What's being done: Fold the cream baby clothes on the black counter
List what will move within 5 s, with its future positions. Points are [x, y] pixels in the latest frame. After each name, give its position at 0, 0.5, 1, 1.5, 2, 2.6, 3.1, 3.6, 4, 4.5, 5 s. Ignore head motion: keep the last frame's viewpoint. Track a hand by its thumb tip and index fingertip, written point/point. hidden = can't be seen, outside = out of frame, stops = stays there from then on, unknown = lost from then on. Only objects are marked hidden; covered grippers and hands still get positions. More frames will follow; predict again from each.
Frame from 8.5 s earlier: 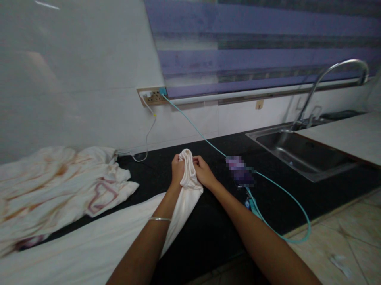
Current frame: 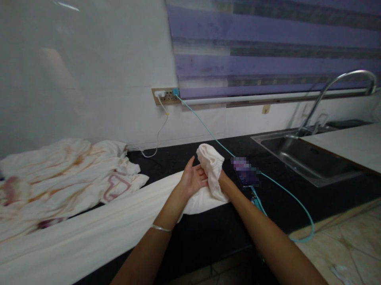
cream baby garment with pink trim: [122, 220] [125, 219] [126, 219] [127, 220] [124, 222] [119, 223] [120, 224] [122, 225] [119, 226] [121, 223] [129, 216]

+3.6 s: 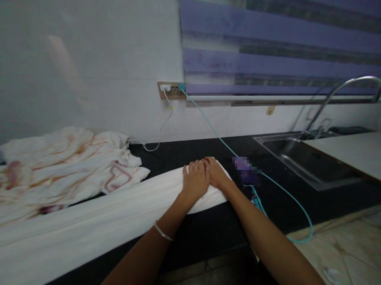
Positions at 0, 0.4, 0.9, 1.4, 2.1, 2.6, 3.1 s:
cream baby garment with pink trim: [122, 215] [119, 216] [121, 214] [129, 208] [122, 210] stops
left hand: [207, 169]/[205, 164] [196, 182]/[190, 169] [193, 176]/[189, 165] [196, 172]/[192, 162] [196, 176]/[193, 165] [198, 176]/[198, 170] [202, 177]/[200, 173]
right hand: [203, 169]/[199, 163] [205, 165]/[207, 157] [214, 166]/[216, 169] [215, 167]/[208, 154] [207, 161]/[206, 151] [204, 168]/[206, 149] [204, 168]/[211, 158]

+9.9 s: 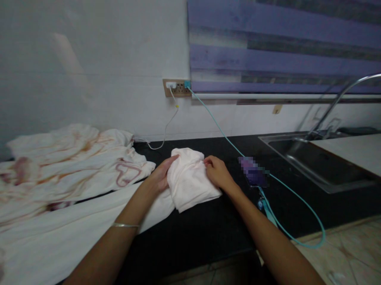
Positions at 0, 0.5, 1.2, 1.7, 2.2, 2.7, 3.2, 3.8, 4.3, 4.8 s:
cream baby garment with pink trim: [113, 218] [114, 217] [115, 214] [122, 214] [123, 214] [128, 211] [127, 213] [132, 210] [129, 211] [131, 208]
right hand: [209, 164]/[203, 164] [198, 173]/[191, 166] [204, 179]/[200, 170] [201, 171]/[203, 163] [198, 183]/[204, 162] [212, 165]/[221, 157] [212, 178]/[215, 172] [211, 159]/[211, 160] [201, 172]/[196, 159] [210, 153]/[206, 155]

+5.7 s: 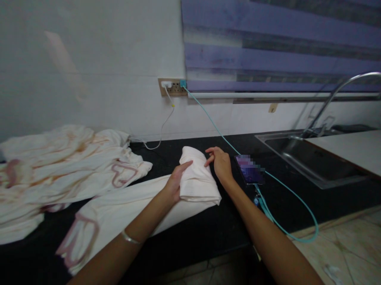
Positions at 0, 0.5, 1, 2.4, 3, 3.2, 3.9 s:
cream baby garment with pink trim: [137, 206] [139, 203] [147, 202] [147, 201] [158, 211] [157, 212] [159, 207]
left hand: [196, 163]/[202, 163] [199, 164]/[204, 164] [196, 163]/[205, 164] [200, 167]/[206, 164] [193, 177]/[194, 175] [190, 181]/[187, 179] [181, 165]/[173, 173]
right hand: [215, 148]/[206, 156] [215, 153]/[209, 157] [215, 153]/[210, 149] [215, 160]/[209, 159] [213, 155]/[207, 153] [208, 154]/[204, 153] [205, 161]/[211, 167]

